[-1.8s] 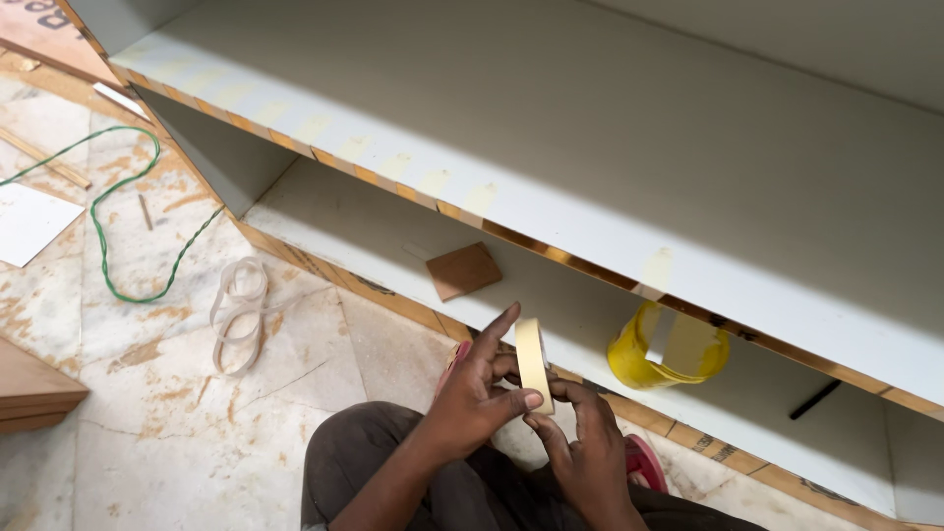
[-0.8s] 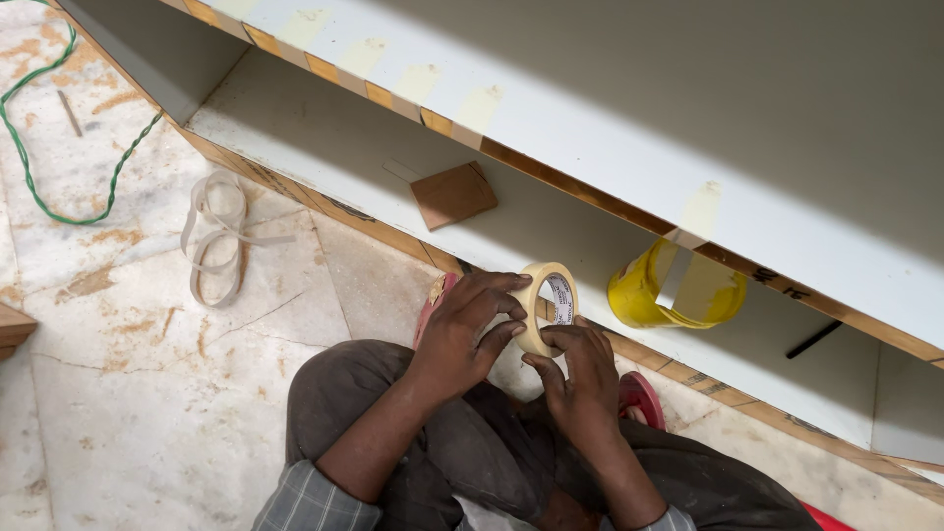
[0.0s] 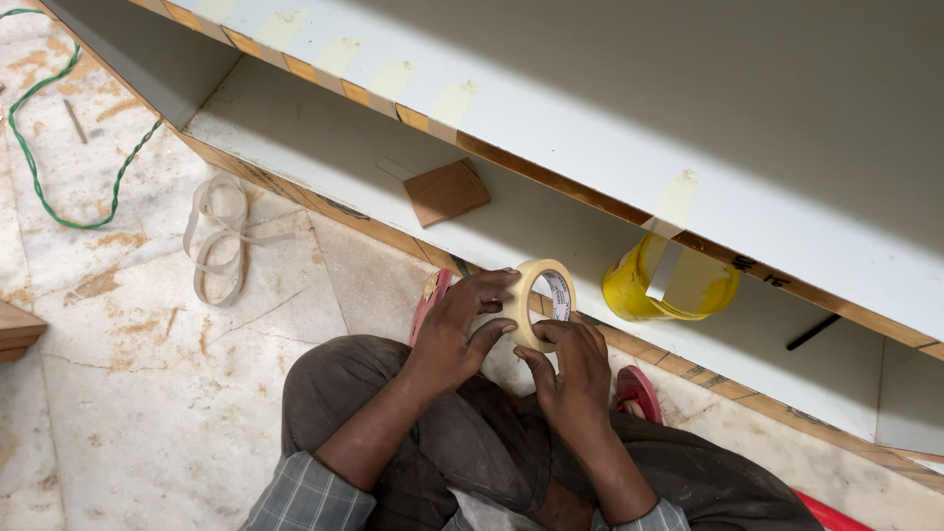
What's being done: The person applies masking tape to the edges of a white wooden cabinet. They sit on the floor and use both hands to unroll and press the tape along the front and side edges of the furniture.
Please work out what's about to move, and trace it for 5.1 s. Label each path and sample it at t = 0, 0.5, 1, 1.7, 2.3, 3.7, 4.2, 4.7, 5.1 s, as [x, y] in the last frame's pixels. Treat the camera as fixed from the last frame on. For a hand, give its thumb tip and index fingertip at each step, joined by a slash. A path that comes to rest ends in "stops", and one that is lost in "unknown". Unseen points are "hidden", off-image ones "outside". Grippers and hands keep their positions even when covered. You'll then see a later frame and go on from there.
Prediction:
roll of cream masking tape: [541, 305] [541, 305] [532, 310] [496, 325] [493, 245] [490, 235] [487, 231] [512, 209] [512, 221]
left hand: [511, 326]/[509, 302] [509, 318]/[510, 295] [499, 301]/[497, 292] [499, 246]/[488, 238] [575, 112]/[567, 108] [565, 121]/[567, 94] [522, 157]/[546, 128] [512, 166]/[548, 130] [539, 153]/[559, 119]
right hand: [521, 350]/[539, 332] [519, 349]/[538, 332] [517, 353]/[537, 330] [490, 302]/[513, 281] [515, 209]/[511, 189] [530, 195]/[512, 197] [530, 197]/[515, 211] [540, 191]/[534, 180] [539, 204]/[531, 196]

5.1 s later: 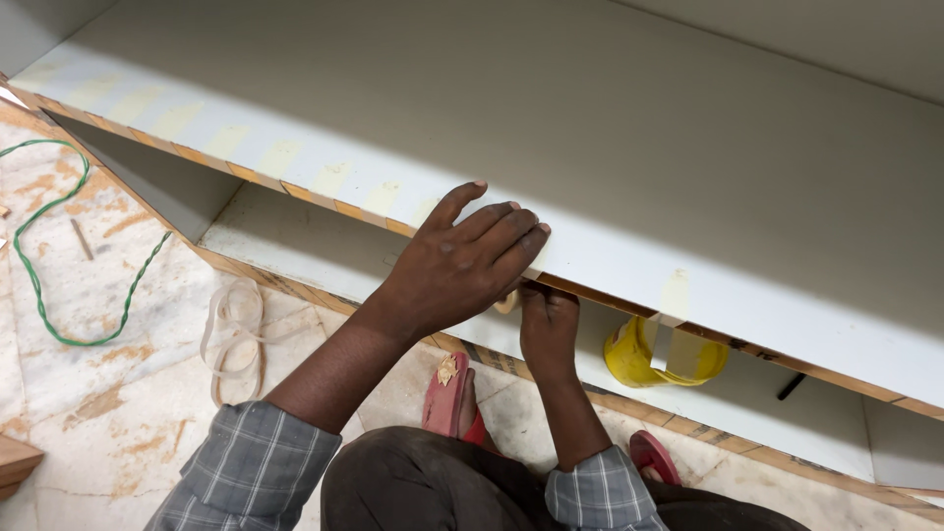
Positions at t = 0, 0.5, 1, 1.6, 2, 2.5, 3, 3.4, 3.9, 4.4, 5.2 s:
roll of cream masking tape: [506, 302] [506, 302] [506, 302] [540, 405] [539, 408] [517, 412] [506, 399] [513, 383] [516, 379] [518, 346] [527, 325]
left hand: [522, 256]/[536, 227] [526, 255]/[533, 232] [535, 241]/[528, 236] [566, 346]/[534, 259] [599, 190]/[543, 85] [532, 392]/[524, 367] [564, 259]/[547, 257] [578, 245]/[562, 237] [580, 248]/[589, 187] [572, 261]/[564, 218] [553, 271]/[566, 236]
right hand: [530, 284]/[521, 277] [538, 277]/[537, 266] [553, 254]/[537, 250] [542, 408]/[548, 361] [541, 409]/[549, 359] [517, 416]/[535, 354] [521, 372]/[510, 346] [537, 348]/[524, 336] [554, 328]/[530, 332] [544, 308]/[529, 322] [556, 291]/[551, 280]

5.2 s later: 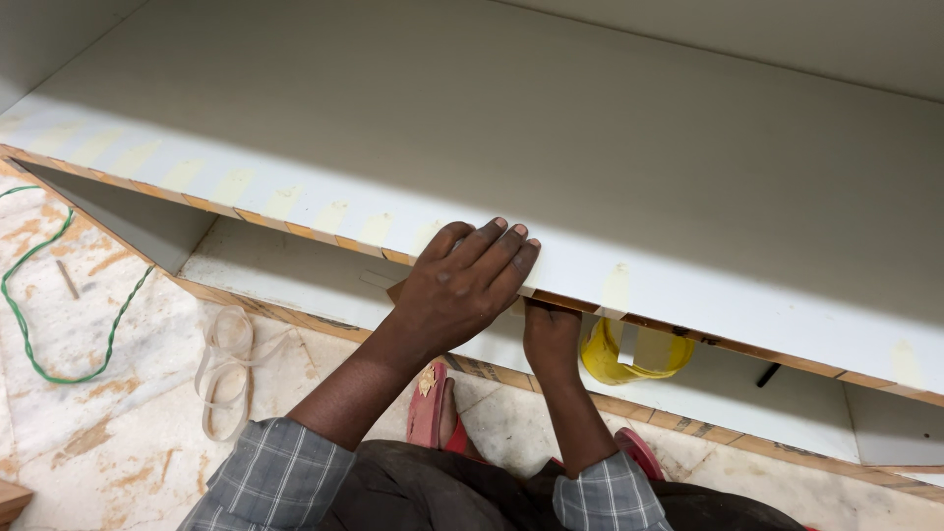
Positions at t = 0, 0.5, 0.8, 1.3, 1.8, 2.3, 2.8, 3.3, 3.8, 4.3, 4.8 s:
roll of cream masking tape: [504, 330] [510, 319] [510, 319] [535, 412] [543, 412] [533, 385] [529, 377] [520, 356] [526, 335] [520, 347] [514, 359]
left hand: [517, 275]/[527, 241] [521, 267]/[522, 247] [519, 257]/[512, 251] [537, 409]/[526, 369] [564, 305]/[550, 301] [573, 257]/[558, 256] [573, 261]/[561, 227] [576, 264]/[566, 224] [550, 301]/[560, 251] [553, 281]/[561, 255] [554, 274]/[563, 256]
right hand: [533, 294]/[528, 283] [550, 265]/[542, 261] [557, 278]/[538, 277] [528, 427]/[542, 372] [552, 392]/[564, 349] [557, 361]/[551, 328] [550, 353]/[552, 321] [550, 323]/[533, 324] [544, 308]/[541, 293] [559, 300]/[558, 287] [550, 322]/[535, 311]

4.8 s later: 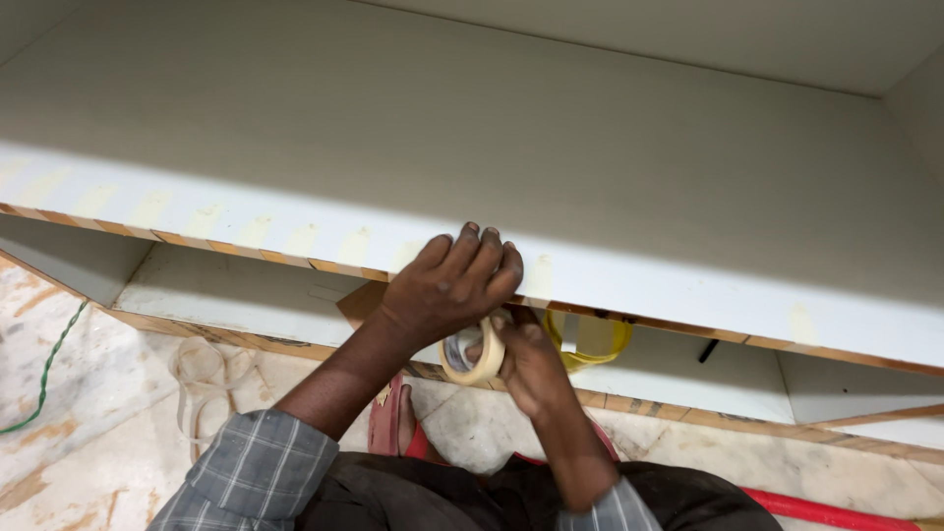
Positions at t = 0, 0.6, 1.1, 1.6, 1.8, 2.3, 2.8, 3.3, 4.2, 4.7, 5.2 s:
roll of cream masking tape: [472, 351] [559, 429] [565, 386] [559, 375] [556, 370] [539, 347] [554, 322] [568, 349] [604, 424] [597, 406] [593, 396]
left hand: [497, 264]/[503, 246] [568, 397]/[559, 387] [589, 270]/[576, 270] [584, 260]/[574, 257] [585, 261]/[575, 219] [590, 273]/[584, 231] [559, 276]/[570, 249] [564, 272]/[564, 256] [614, 387]/[597, 381] [633, 274]/[613, 275] [625, 275]/[612, 266]
right hand: [503, 312]/[490, 304] [554, 435]/[578, 373] [591, 366]/[587, 333] [583, 351]/[577, 321] [575, 350]/[575, 318] [566, 313]/[542, 317] [567, 297]/[567, 283] [582, 266]/[561, 266] [615, 421]/[637, 355] [624, 387]/[598, 347] [621, 376]/[600, 343]

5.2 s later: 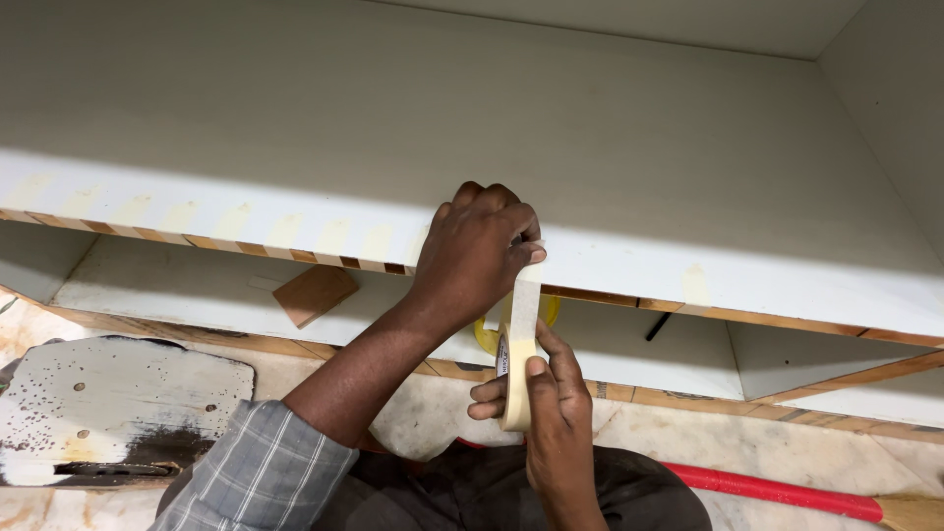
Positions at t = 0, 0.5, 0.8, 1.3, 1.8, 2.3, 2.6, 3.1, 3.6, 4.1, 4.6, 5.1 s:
roll of cream masking tape: [513, 379] [506, 367] [512, 356] [520, 323] [519, 333] [554, 350] [554, 402] [558, 404] [561, 386] [554, 375] [549, 361] [551, 344]
left hand: [541, 254]/[529, 245] [544, 233]/[543, 192] [533, 301]/[531, 250] [517, 269]/[529, 239] [520, 264]/[525, 243] [515, 267]/[539, 241] [556, 379]/[537, 326] [575, 318]/[553, 315] [591, 252]/[572, 253] [588, 258]/[590, 186] [586, 248]/[579, 216] [566, 293]/[574, 247]
right hand: [540, 357]/[527, 326] [531, 333]/[509, 335] [528, 313]/[508, 326] [536, 291]/[523, 285] [546, 272]/[535, 263] [582, 320]/[573, 315] [542, 404]/[546, 347] [570, 394]/[596, 335] [587, 365]/[579, 328] [573, 353]/[564, 322] [578, 328]/[558, 325] [570, 309]/[555, 307]

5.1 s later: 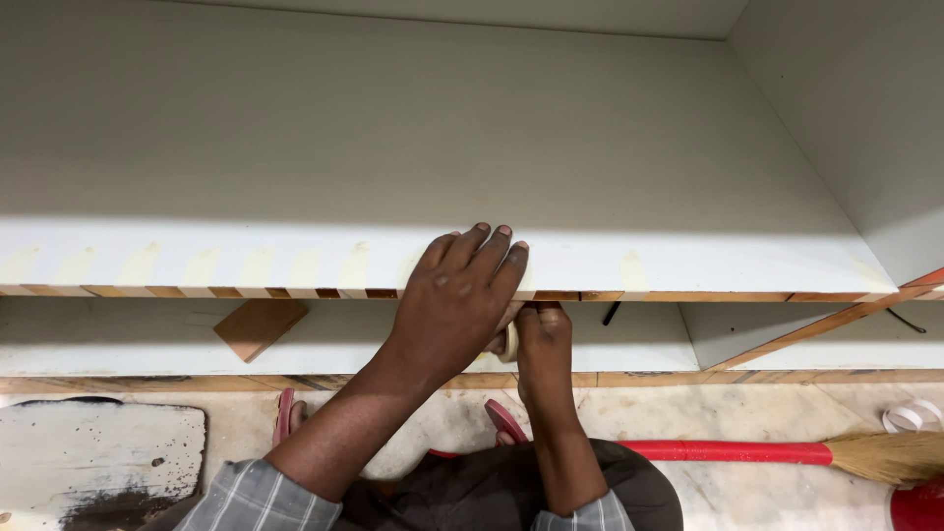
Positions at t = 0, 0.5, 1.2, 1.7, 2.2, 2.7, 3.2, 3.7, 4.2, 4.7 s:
roll of cream masking tape: [506, 341] [519, 341] [539, 342] [562, 427] [556, 407] [568, 394] [566, 391] [569, 393] [572, 393] [561, 385]
left hand: [511, 290]/[512, 244] [506, 261]/[508, 246] [508, 288]/[514, 247] [575, 406]/[558, 387] [573, 271]/[556, 274] [577, 261]/[561, 262] [577, 263]/[561, 262] [576, 261]/[562, 262] [580, 259]/[564, 260] [578, 267]/[558, 254]
right hand: [521, 304]/[506, 303] [530, 284]/[526, 266] [555, 317]/[548, 300] [551, 437]/[575, 367] [577, 385]/[570, 345] [588, 373]/[578, 336] [587, 372]/[577, 333] [595, 374]/[581, 335] [600, 375]/[588, 336] [582, 364]/[574, 327]

